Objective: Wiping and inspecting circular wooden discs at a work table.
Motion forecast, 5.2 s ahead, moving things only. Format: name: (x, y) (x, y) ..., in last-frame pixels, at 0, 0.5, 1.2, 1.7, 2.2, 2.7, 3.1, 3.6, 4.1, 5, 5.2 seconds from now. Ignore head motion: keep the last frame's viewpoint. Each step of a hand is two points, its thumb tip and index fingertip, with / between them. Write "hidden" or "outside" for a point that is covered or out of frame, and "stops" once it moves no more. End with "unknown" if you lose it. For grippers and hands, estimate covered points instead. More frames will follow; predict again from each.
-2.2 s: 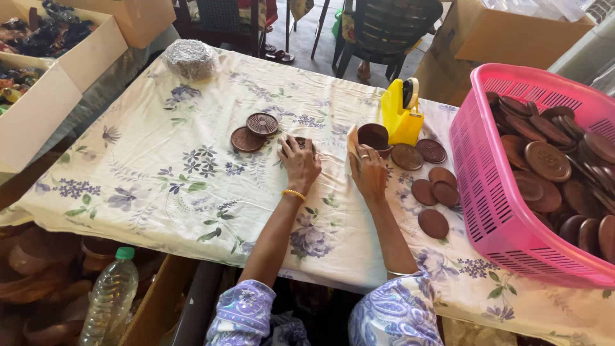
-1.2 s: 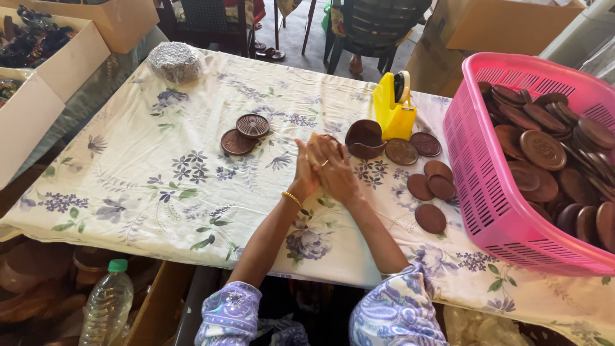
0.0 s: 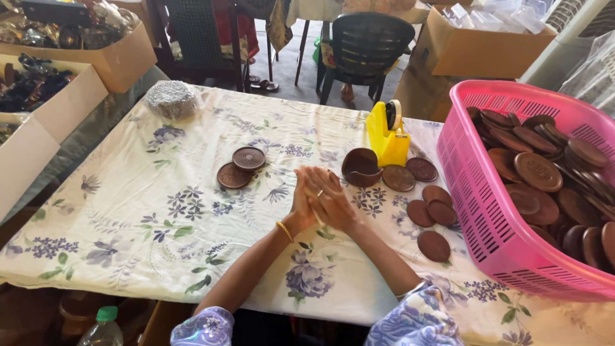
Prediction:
round brown wooden disc: hidden (325, 185) (311, 187) (320, 174) (312, 180) (313, 173) stops
small beige wiping cloth: (326, 181) (336, 181) (316, 181) (311, 174) (321, 170) (308, 179) (308, 177) (327, 172) (318, 173) stops
left hand: (294, 169)/(329, 170) (307, 170)/(334, 172) (292, 168)/(322, 165) (286, 167)/(321, 170) (283, 167)/(318, 166) (281, 165)/(324, 170) (287, 166)/(319, 171) (295, 165)/(318, 165) stops
right hand: (311, 194)/(303, 174) (340, 169)/(340, 158) (318, 183)/(312, 169) (310, 192)/(303, 186) (321, 189)/(317, 167) (307, 196)/(298, 189) (314, 191)/(304, 185) (326, 174)/(324, 166) (317, 191)/(312, 180) stops

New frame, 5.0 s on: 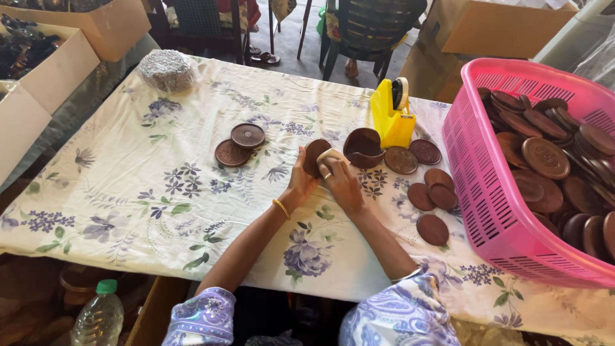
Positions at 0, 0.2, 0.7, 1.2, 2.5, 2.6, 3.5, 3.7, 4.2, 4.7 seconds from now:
small beige wiping cloth: (326, 161) (327, 160) (330, 157) (331, 149) (347, 153) (355, 155) (332, 171) (331, 168) (346, 154) (321, 167)
left hand: (300, 147)/(323, 147) (301, 147)/(323, 147) (297, 148)/(329, 149) (321, 156)/(337, 154) (317, 160)/(308, 150) (318, 162)/(311, 151) (328, 182)/(331, 167) (325, 180)/(329, 165) (318, 165)/(315, 152) (317, 175)/(319, 172)
right hand: (327, 173)/(321, 162) (325, 175)/(319, 165) (326, 165)/(324, 159) (321, 164)/(322, 143) (351, 151)/(354, 146) (362, 150)/(369, 144) (324, 172)/(328, 163) (332, 162)/(339, 146) (344, 154)/(356, 148) (321, 177)/(321, 160)

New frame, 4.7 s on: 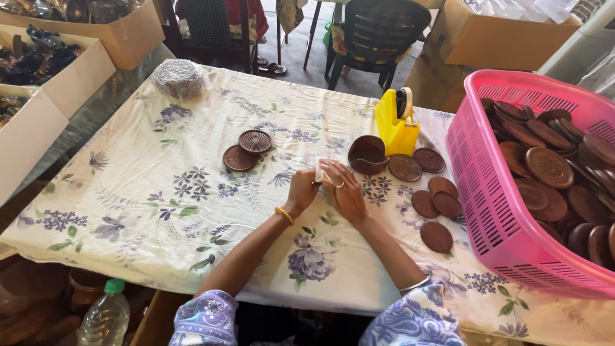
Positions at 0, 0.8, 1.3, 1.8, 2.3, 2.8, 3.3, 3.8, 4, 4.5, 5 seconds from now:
small beige wiping cloth: (324, 172) (328, 160) (342, 156) (336, 161) (328, 164) (323, 159) (321, 160) (346, 157) (329, 158) (341, 153) (343, 155)
left hand: (320, 180)/(322, 177) (323, 175)/(323, 165) (328, 174)/(320, 170) (334, 177)/(326, 167) (324, 181)/(320, 181) (321, 182)/(315, 181) (320, 183)/(317, 181) (333, 174)/(327, 160) (329, 178)/(320, 178) (329, 175)/(326, 167) (327, 172)/(324, 164)
right hand: (324, 182)/(324, 165) (328, 171)/(322, 155) (345, 160)/(341, 148) (336, 165)/(333, 152) (322, 181)/(318, 163) (323, 178)/(313, 161) (320, 179)/(315, 158) (346, 163)/(346, 152) (337, 171)/(330, 152) (340, 170)/(334, 150) (343, 165)/(344, 147)

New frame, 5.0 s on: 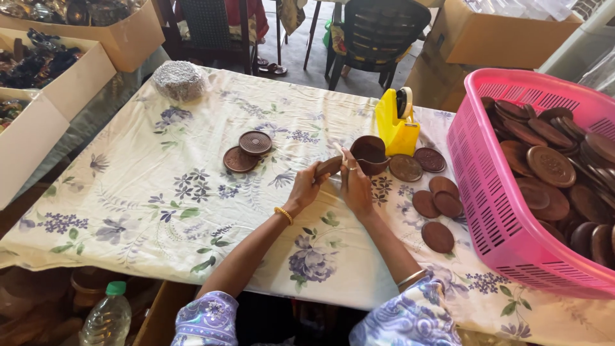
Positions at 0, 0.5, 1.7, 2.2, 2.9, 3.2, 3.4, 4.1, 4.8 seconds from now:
round brown wooden disc: (330, 167) (322, 171) (321, 172) (323, 171) (326, 168) (327, 167) (323, 176) (315, 179) (322, 169)
small beige wiping cloth: (343, 156) (333, 154) (328, 158) (321, 162) (320, 167) (341, 163) (338, 162) (323, 164) (339, 167)
left hand: (327, 173)/(324, 164) (326, 173)/(324, 165) (324, 178)/(324, 171) (319, 180)/(318, 176) (321, 183)/(321, 181) (331, 172)/(331, 160) (331, 181)/(333, 169) (320, 181)/(320, 177) (328, 174)/(324, 160)
right hand: (343, 165)/(344, 148) (333, 174)/(327, 154) (333, 172)/(331, 153) (322, 180)/(318, 162) (318, 184)/(324, 159) (333, 173)/(339, 154) (340, 172)/(342, 151) (314, 189)/(324, 159) (331, 176)/(338, 156)

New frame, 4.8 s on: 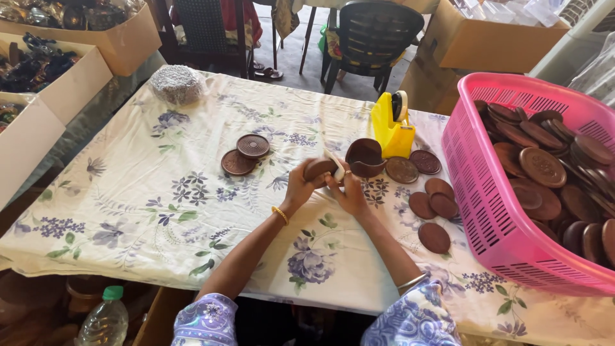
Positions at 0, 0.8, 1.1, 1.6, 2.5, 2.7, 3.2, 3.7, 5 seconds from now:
small beige wiping cloth: (336, 167) (329, 163) (305, 173) (316, 180) (331, 175) (323, 180) (328, 178) (332, 175) (315, 181)
left hand: (326, 175)/(322, 161) (302, 158)/(331, 159) (292, 155)/(321, 158) (311, 159)/(337, 166) (314, 161)/(331, 172) (311, 162)/(330, 157) (313, 165)/(329, 159) (315, 165)/(331, 164) (302, 157)/(329, 165)
right hand: (328, 176)/(336, 157) (326, 174)/(329, 154) (308, 197)/(311, 167) (320, 186)/(317, 176) (332, 171)/(336, 161) (320, 184)/(325, 175) (328, 178)/(333, 173) (331, 175)/(337, 167) (312, 192)/(315, 184)

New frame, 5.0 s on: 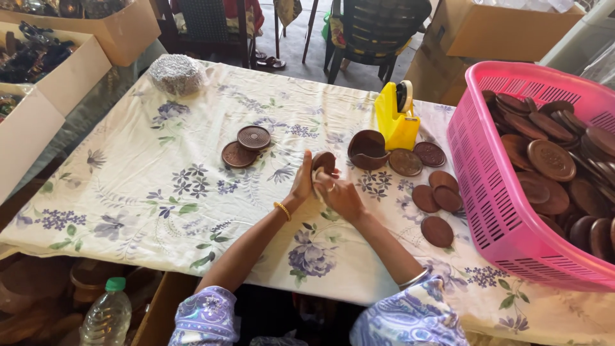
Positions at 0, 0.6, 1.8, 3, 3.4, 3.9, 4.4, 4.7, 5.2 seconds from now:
round brown wooden disc: (324, 165) (319, 164) (322, 169) (326, 162) (328, 162) (331, 178) (329, 167) (324, 169) (321, 165)
small beige wiping cloth: (319, 175) (318, 176) (331, 171) (330, 177) (327, 172) (337, 170) (329, 170) (327, 176) (331, 160)
left hand: (305, 151)/(333, 159) (301, 151)/(327, 157) (306, 151)/(330, 159) (314, 156)/(333, 150) (318, 159)/(334, 153) (327, 164)/(340, 157) (320, 160)/(336, 155) (313, 158)/(332, 165) (309, 150)/(327, 151)
right hand: (316, 187)/(318, 178) (324, 184)/(315, 179) (335, 171)/(334, 164) (325, 175)/(328, 168) (325, 178)/(327, 172) (338, 170)/(341, 164) (331, 175)/(333, 169) (332, 171)/(335, 162) (329, 165)/(330, 152)

